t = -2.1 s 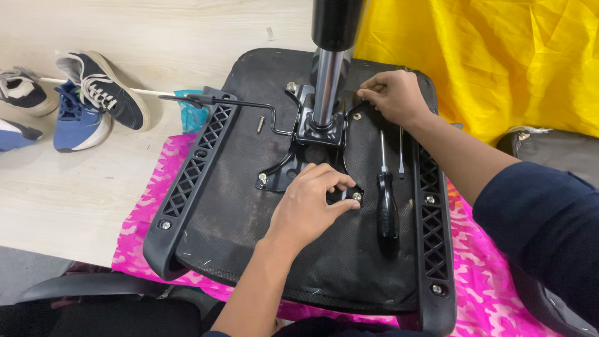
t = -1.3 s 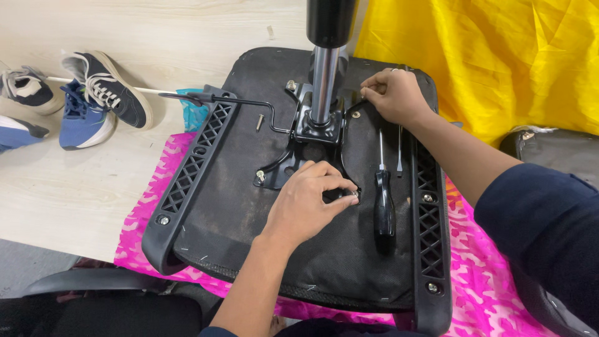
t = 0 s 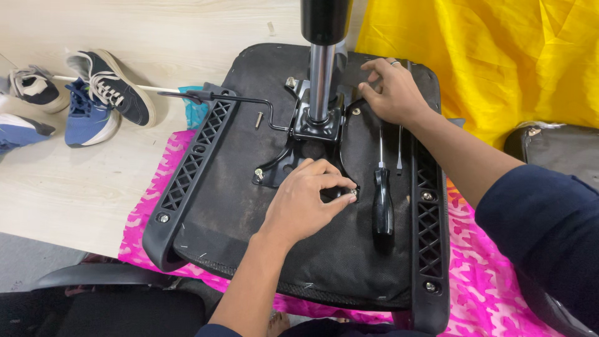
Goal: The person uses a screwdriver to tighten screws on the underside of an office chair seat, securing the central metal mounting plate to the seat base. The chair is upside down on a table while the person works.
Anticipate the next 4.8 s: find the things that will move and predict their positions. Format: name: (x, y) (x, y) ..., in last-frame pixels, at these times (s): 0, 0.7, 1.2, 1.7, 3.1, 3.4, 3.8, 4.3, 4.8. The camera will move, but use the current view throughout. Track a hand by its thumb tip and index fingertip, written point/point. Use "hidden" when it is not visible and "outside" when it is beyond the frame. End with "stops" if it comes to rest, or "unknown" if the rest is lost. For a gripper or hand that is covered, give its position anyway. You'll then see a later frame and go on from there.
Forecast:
right hand: (363, 88)/(367, 72) (351, 91)/(373, 86) (366, 88)/(364, 83) (364, 81)/(368, 82) (365, 85)/(375, 91) (367, 81)/(372, 81) (368, 82)/(371, 83) (372, 100)/(368, 91) (405, 197)/(373, 187)

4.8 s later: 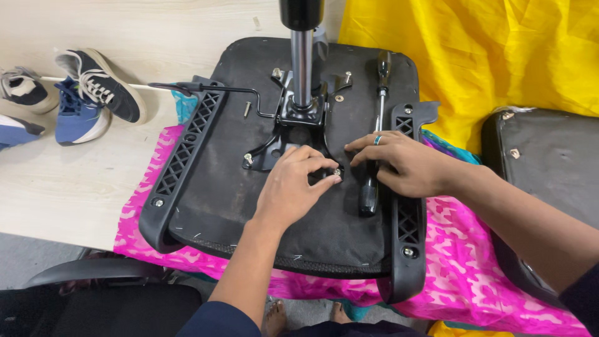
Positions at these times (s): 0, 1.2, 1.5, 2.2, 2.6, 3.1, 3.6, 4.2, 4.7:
black-handled screwdriver: (370, 185) (374, 118) (383, 99) (370, 111) (363, 109) (345, 115) (333, 113) (346, 109) (340, 111)
right hand: (385, 173)/(356, 165) (368, 131)/(370, 67) (377, 98)/(396, 33) (362, 113)/(378, 48) (353, 116)/(366, 53) (346, 97)/(330, 52) (335, 97)/(318, 55) (344, 91)/(338, 56) (337, 92)/(329, 51)

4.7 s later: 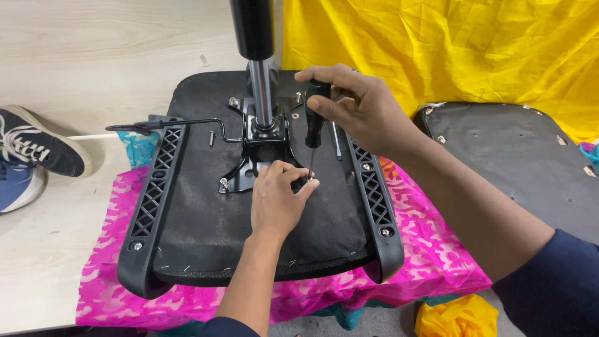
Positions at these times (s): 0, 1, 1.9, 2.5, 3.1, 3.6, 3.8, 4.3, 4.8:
right hand: (313, 104)/(300, 74) (306, 109)/(294, 80) (317, 106)/(314, 82) (328, 101)/(315, 73) (309, 103)/(300, 77) (309, 103)/(304, 80) (327, 100)/(309, 75) (334, 97)/(324, 78) (317, 100)/(303, 76)

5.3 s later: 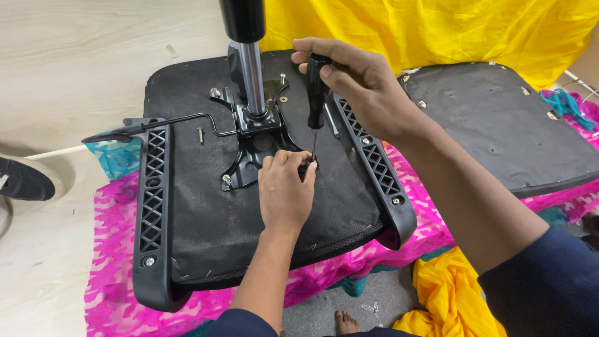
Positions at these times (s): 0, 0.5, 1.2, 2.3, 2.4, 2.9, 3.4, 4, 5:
black-handled screwdriver: (316, 99) (320, 99) (320, 103) (328, 104) stops
right hand: (326, 74)/(303, 49) (327, 78)/(306, 48) (321, 79)/(300, 59) (324, 78)/(312, 69) (332, 80)/(312, 61) (328, 70)/(312, 54) (334, 68)/(316, 50) (320, 79)/(300, 53) (322, 71)/(309, 50)

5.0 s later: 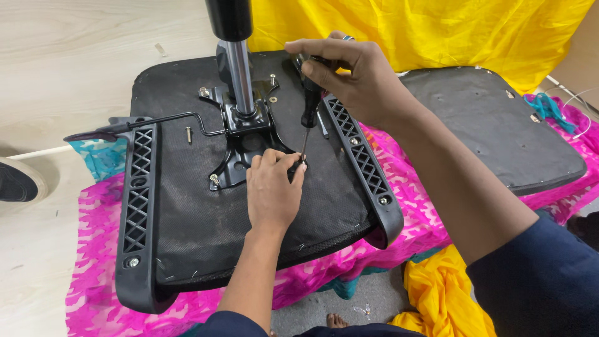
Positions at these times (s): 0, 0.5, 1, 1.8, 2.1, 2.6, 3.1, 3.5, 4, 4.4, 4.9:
black-handled screwdriver: (312, 99) (312, 103) (309, 102) (304, 103) (299, 103) (295, 108) (295, 110) (303, 109) (303, 116) (311, 110) (315, 106)
right hand: (304, 69)/(290, 49) (304, 84)/(294, 59) (301, 78)/(290, 58) (294, 83)/(283, 67) (300, 82)/(280, 61) (290, 91)/(271, 70) (287, 94)/(270, 72) (301, 87)/(281, 66) (293, 95)/(278, 76) (305, 91)/(292, 68) (305, 91)/(299, 69)

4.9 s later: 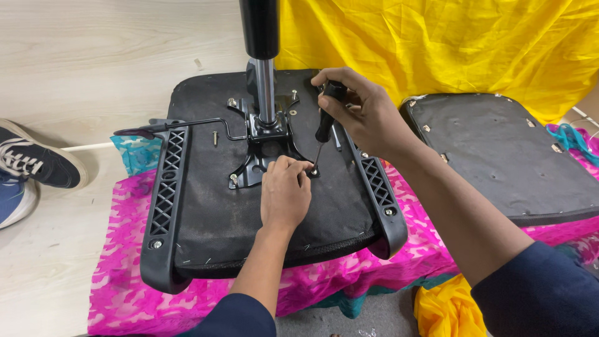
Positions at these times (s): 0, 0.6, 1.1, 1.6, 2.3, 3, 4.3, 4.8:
black-handled screwdriver: (328, 117) (327, 116) (325, 116) (308, 115) (315, 115) (321, 114) (310, 123) (317, 116)
right hand: (320, 103)/(316, 84) (324, 99)/(320, 84) (335, 99)/(321, 75) (311, 95)/(297, 74) (308, 100)/(304, 77) (322, 92)/(313, 77) (306, 111)/(293, 89) (319, 99)/(302, 78)

